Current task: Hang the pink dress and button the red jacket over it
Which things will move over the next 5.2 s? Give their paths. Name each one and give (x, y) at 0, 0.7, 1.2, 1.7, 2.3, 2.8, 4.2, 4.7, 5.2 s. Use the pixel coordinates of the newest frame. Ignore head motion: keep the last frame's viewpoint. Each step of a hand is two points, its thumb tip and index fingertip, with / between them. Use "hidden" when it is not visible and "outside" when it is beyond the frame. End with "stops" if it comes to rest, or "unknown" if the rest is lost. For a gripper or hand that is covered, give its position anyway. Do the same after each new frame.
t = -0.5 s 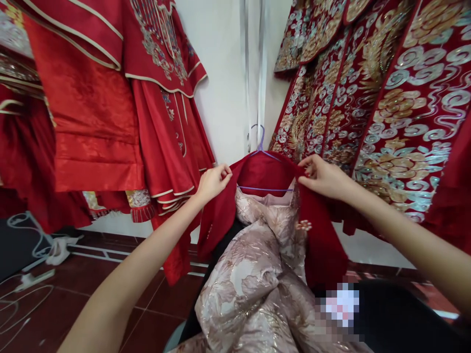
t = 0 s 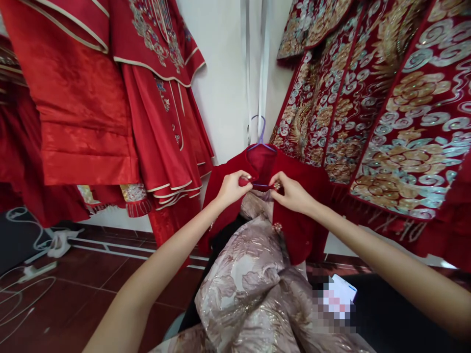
red velvet jacket: (283, 208) (271, 209) (271, 210) (271, 210) (272, 209) (272, 208) (273, 204) stops
left hand: (248, 186)/(251, 181) (252, 187)/(256, 182) (253, 188)/(254, 181) (257, 190)/(258, 186) (259, 187)/(257, 185) (256, 186)/(255, 185) (253, 228)/(257, 212) (241, 212)/(244, 209) (248, 209)/(244, 204)
right hand: (274, 193)/(273, 187) (264, 184)/(261, 180) (265, 186)/(262, 183) (265, 184)/(261, 182) (263, 185)/(261, 183) (263, 185)/(260, 183) (275, 212)/(271, 211) (255, 221)/(260, 213) (253, 217)/(257, 212)

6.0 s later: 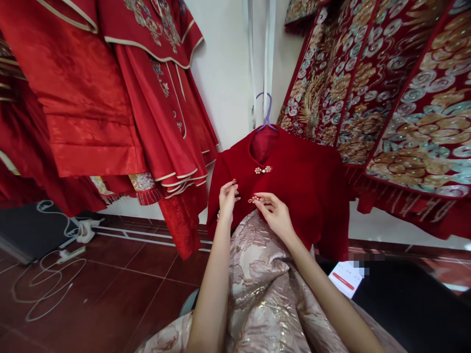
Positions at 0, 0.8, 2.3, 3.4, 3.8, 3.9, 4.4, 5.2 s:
left hand: (236, 185)/(235, 183) (241, 185)/(238, 182) (235, 215)/(236, 208) (244, 217)/(243, 213) (243, 217)/(244, 215) (242, 216)/(244, 215) (241, 215)/(245, 213) (235, 201)/(236, 202)
right hand: (257, 202)/(256, 196) (245, 185)/(243, 182) (259, 218)/(260, 214) (249, 212)/(249, 212) (249, 213)/(249, 212) (249, 213)/(249, 212) (249, 213)/(249, 214) (265, 208)/(266, 210)

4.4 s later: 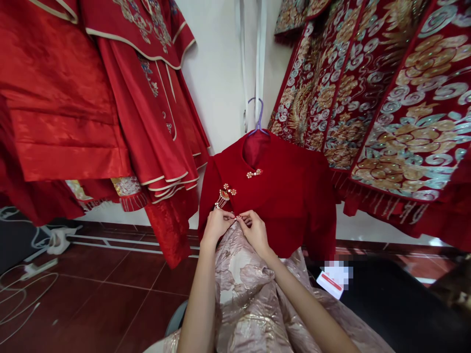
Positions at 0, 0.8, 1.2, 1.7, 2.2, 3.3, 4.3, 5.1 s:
left hand: (233, 220)/(237, 218) (227, 206)/(228, 207) (234, 222)/(235, 217) (236, 219)/(237, 218) (235, 221)/(237, 218) (236, 192)/(238, 193) (248, 176)/(248, 179) (263, 176)/(261, 173)
right hand: (241, 218)/(241, 218) (257, 213)/(258, 215) (245, 218)/(245, 214) (245, 218)/(243, 215) (243, 219)/(243, 216) (263, 216)/(265, 218) (261, 213)/(264, 214) (284, 225)/(287, 221)

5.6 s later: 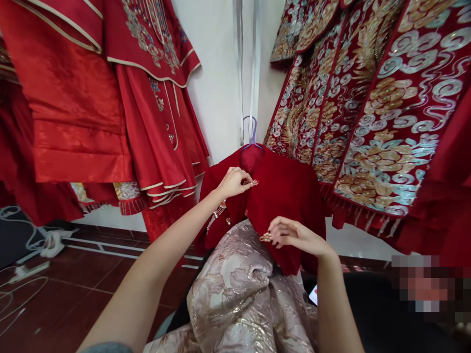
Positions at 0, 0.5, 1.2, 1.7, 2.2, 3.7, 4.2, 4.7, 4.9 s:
red velvet jacket: (265, 204) (265, 198) (260, 172) (259, 166) (258, 175) (205, 221) stops
pink brocade dress: (244, 292) (244, 292) (244, 292) (244, 292) (246, 260) (249, 265) (251, 267) (252, 271) (252, 274)
left hand: (254, 184)/(253, 184) (249, 181)/(249, 184) (228, 181)/(226, 173) (228, 176)/(218, 164) (218, 172)/(217, 169) (207, 190)/(202, 190) (227, 189)/(225, 187) (227, 190)/(224, 192) (226, 191)/(223, 193)
right hand: (276, 238)/(273, 232) (266, 218)/(263, 211) (251, 189)/(276, 174) (291, 175)/(302, 163) (299, 164)/(308, 168) (300, 179)/(304, 180) (294, 193)/(305, 203) (295, 197)/(297, 187) (293, 193)/(295, 188)

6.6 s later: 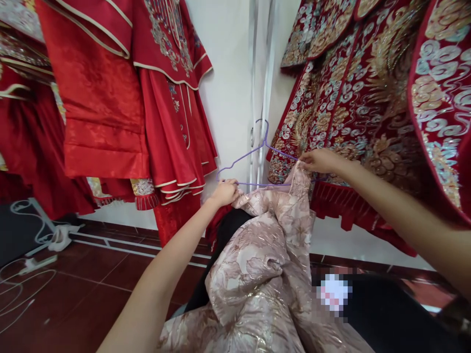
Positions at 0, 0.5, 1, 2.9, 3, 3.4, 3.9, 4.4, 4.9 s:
red velvet jacket: (217, 220) (217, 220) (217, 220) hidden hidden hidden (278, 180) (273, 170) (272, 162)
pink brocade dress: (263, 265) (262, 261) (259, 251) stops
left hand: (238, 191)/(237, 193) (211, 178)/(212, 177) (218, 165)/(220, 165) unknown

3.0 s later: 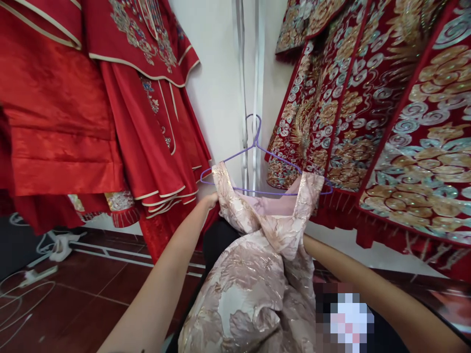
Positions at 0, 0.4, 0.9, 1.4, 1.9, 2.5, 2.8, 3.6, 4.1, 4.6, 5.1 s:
red velvet jacket: hidden hidden (271, 193) (264, 181) (249, 180) (260, 231) (250, 232) (244, 229) (249, 229) (253, 223) (256, 210)

